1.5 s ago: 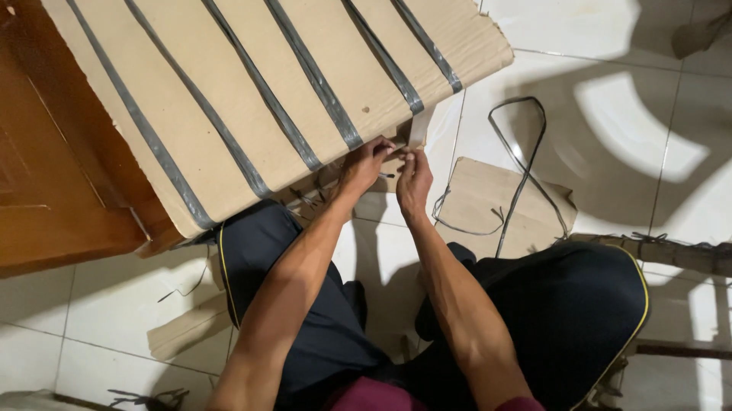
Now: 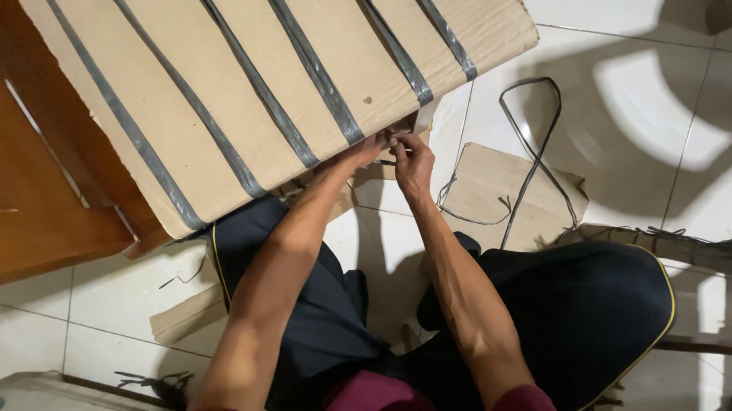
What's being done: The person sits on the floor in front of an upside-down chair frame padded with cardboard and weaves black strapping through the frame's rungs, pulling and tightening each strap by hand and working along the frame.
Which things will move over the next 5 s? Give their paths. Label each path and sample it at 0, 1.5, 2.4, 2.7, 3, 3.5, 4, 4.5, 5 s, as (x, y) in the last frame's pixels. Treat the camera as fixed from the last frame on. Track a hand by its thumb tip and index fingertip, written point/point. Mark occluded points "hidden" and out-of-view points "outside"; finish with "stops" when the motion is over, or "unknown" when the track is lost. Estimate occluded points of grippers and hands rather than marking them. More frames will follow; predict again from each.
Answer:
left hand: (380, 133)/(372, 118) (375, 114)/(372, 102) (385, 136)/(381, 128) (388, 128)/(377, 116) (383, 131)/(375, 122) (384, 129)/(376, 121) (382, 128)/(375, 119) (387, 132)/(383, 125) (386, 133)/(379, 124)
right hand: (394, 137)/(392, 136) (396, 145)/(397, 152) (394, 134)/(393, 137) (393, 135)/(393, 134) (396, 131)/(392, 136) (399, 128)/(396, 134) (400, 128)/(396, 133) (399, 130)/(397, 134) (398, 135)/(403, 137)

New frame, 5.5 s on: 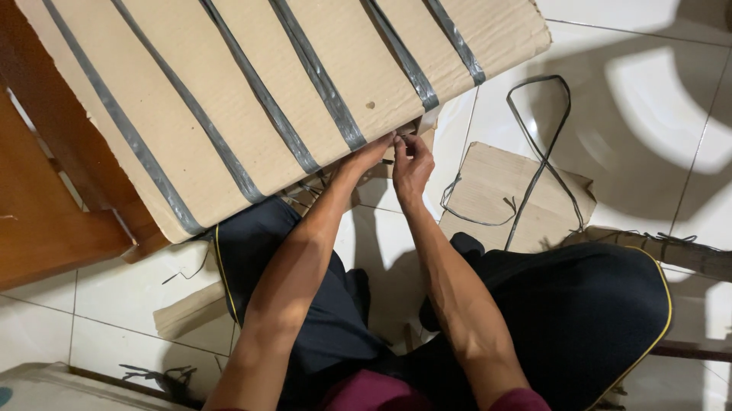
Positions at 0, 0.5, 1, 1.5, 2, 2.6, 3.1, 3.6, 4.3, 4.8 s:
black plastic strap: (392, 144) (393, 143) (392, 143) (389, 157) (397, 140) (386, 148) (383, 153) (382, 159) (389, 143) (386, 150)
left hand: (392, 129)/(389, 125) (389, 135)/(387, 134) (395, 136)/(385, 136) (382, 123)/(374, 118) (397, 135)/(373, 121) (387, 126)/(381, 119) (385, 123)/(385, 120) (379, 118)/(372, 104) (387, 141)/(384, 124) (373, 132)/(368, 116)
right hand: (399, 137)/(402, 134) (400, 134)/(397, 145) (399, 134)/(396, 140) (408, 142)/(406, 139) (393, 141)/(396, 145) (391, 135)/(388, 146) (393, 144)/(390, 147) (402, 146)/(397, 149) (397, 137)/(397, 133) (404, 135)/(400, 135)

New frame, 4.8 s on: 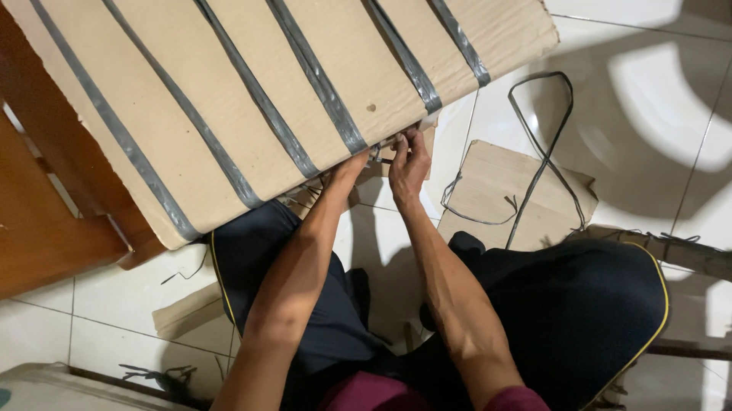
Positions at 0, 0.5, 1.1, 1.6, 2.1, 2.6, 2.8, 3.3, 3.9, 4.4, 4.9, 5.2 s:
left hand: (373, 130)/(367, 114) (389, 135)/(381, 118) (373, 142)/(376, 122) (385, 139)/(380, 127) (391, 137)/(384, 124) (393, 133)/(389, 124) (395, 131)/(388, 120) (393, 132)/(390, 122) (388, 132)/(383, 120) (392, 131)/(385, 117) (388, 130)/(382, 122) (378, 130)/(375, 127)

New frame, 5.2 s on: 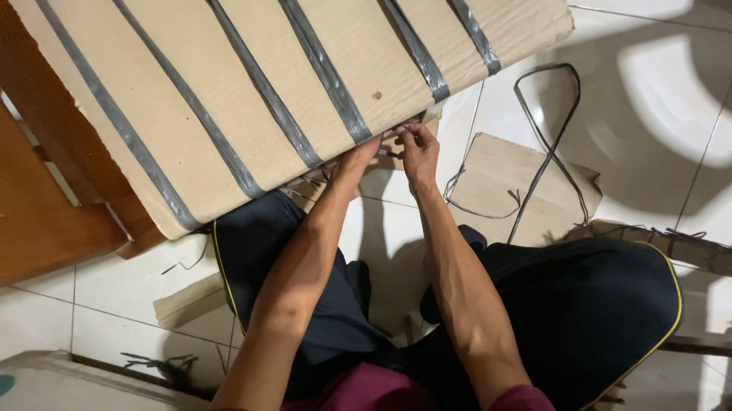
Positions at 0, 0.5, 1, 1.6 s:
left hand: (380, 122)/(377, 119) (396, 127)/(386, 122) (393, 123)/(383, 135) (391, 126)/(382, 132)

